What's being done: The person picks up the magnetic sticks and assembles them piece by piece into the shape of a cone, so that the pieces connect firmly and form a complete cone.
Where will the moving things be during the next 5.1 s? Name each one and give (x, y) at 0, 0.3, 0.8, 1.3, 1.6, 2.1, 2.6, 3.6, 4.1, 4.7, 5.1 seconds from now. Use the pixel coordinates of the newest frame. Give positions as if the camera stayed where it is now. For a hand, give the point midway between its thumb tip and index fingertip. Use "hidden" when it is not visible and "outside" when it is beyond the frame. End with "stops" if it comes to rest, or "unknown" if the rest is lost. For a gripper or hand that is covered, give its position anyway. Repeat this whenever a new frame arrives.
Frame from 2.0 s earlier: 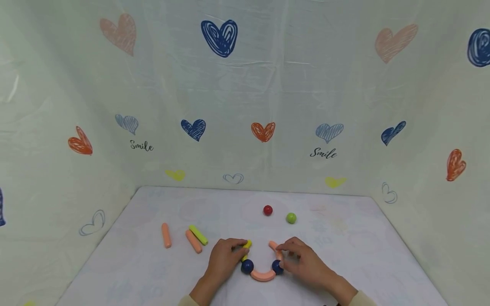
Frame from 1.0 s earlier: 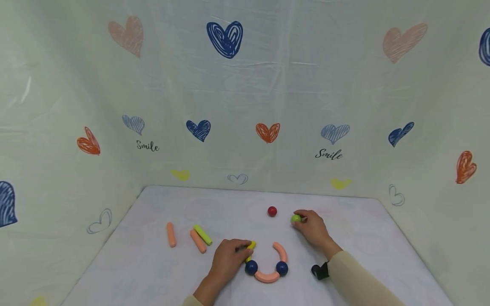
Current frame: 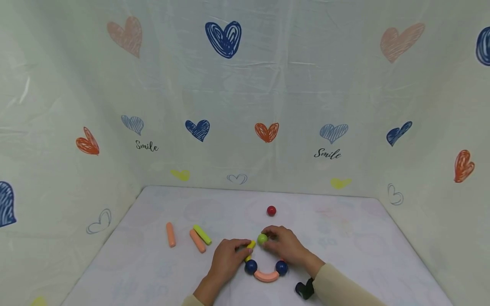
green magnetic ball: (262, 240) (262, 240) (262, 242) (262, 241) (266, 246) (266, 245) (267, 244) (266, 246) (273, 246) stops
left hand: (249, 249) (250, 249) (251, 250) (252, 251) (255, 255) (256, 256) (256, 255) (259, 274) (254, 270) stops
right hand: (259, 243) (259, 243) (265, 242) (277, 260) (277, 264) (277, 257) (279, 256) (278, 258) (277, 263) (276, 279) (276, 278)

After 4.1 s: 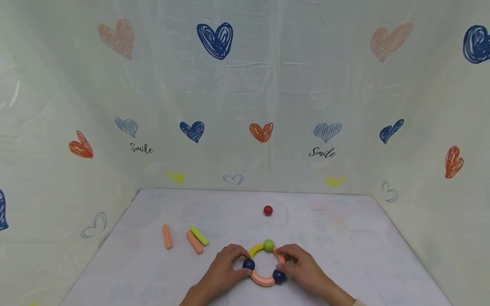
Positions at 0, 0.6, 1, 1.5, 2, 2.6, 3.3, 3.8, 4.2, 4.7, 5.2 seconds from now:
left hand: (250, 270) (249, 269) (249, 268) (247, 262) (245, 256) (247, 252) (247, 250) (248, 251) (246, 250) (226, 240) (168, 225)
right hand: (273, 262) (272, 278) (272, 277) (272, 278) (275, 259) (274, 252) stops

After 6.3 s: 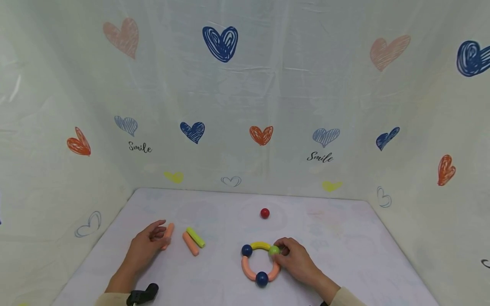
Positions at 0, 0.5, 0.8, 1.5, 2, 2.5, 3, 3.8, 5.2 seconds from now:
green magnetic ball: (274, 251) (274, 251) (274, 251) (274, 251) (275, 251) (275, 251) (275, 250) (276, 252) (273, 260)
straight pink magnetic stick: (168, 235) (171, 233) (167, 226) (206, 225) (237, 234) (247, 237) (248, 237) (252, 236) (261, 225)
left hand: (162, 232) (163, 232) (160, 229) (205, 227) (237, 237) (247, 240) (248, 248) (254, 261) (244, 263)
right hand: (271, 255) (271, 254) (271, 254) (271, 254) (271, 254) (271, 254) (271, 254) (272, 255) (269, 265)

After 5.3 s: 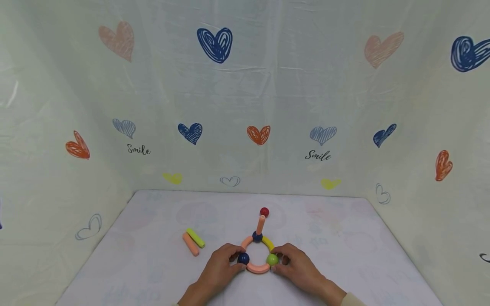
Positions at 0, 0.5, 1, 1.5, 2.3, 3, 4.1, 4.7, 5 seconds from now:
straight pink magnetic stick: (191, 244) (191, 244) (191, 244) (191, 244) (191, 244) (191, 243) (203, 238) (238, 244) (241, 245)
left hand: (244, 263) (243, 262) (239, 260) (193, 240) (185, 242) (187, 244) (200, 237) (235, 244) (239, 245)

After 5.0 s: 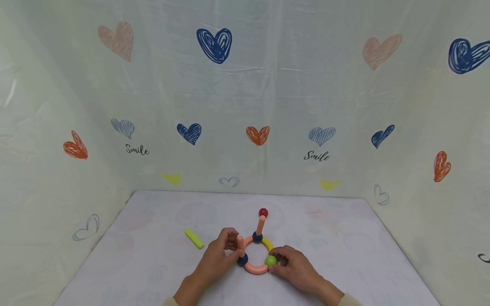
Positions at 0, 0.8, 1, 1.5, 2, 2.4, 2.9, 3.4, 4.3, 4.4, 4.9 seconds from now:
green magnetic ball: (271, 261) (269, 264) (268, 266) (260, 270) (260, 270) (261, 271) (252, 268) (247, 266) (242, 259) stops
straight pink magnetic stick: (260, 225) (261, 226) (264, 228) (269, 232) (269, 231) (271, 233) (277, 244) (275, 247) stops
straight pink magnetic stick: (240, 246) (243, 247) (242, 245) (241, 237) (241, 237) (242, 237) (252, 229) (254, 227) stops
left hand: (238, 246) (241, 260) (239, 257) (236, 251) (247, 271) (256, 280) (247, 272) (248, 270) (242, 263) (242, 263) (222, 248)
right hand: (266, 266) (264, 268) (263, 271) (266, 267) (265, 243) (263, 246) (271, 256) (270, 260) (267, 263) stops

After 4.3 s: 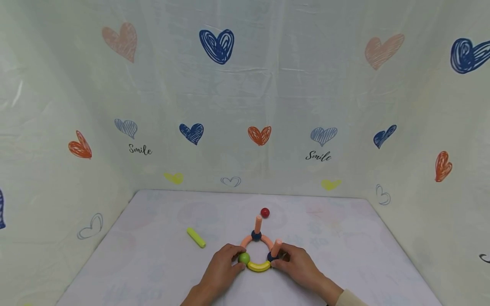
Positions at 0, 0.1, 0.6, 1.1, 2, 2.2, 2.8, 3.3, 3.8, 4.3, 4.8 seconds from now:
straight lime green magnetic stick: (196, 237) (196, 237) (196, 237) (196, 237) (197, 239) (198, 239) (203, 234) (225, 240) (242, 245) (243, 247) (244, 248)
left hand: (244, 262) (244, 262) (224, 247) (193, 232) (191, 237) (193, 237) (198, 233) (221, 244) (240, 249) (244, 259) (244, 263)

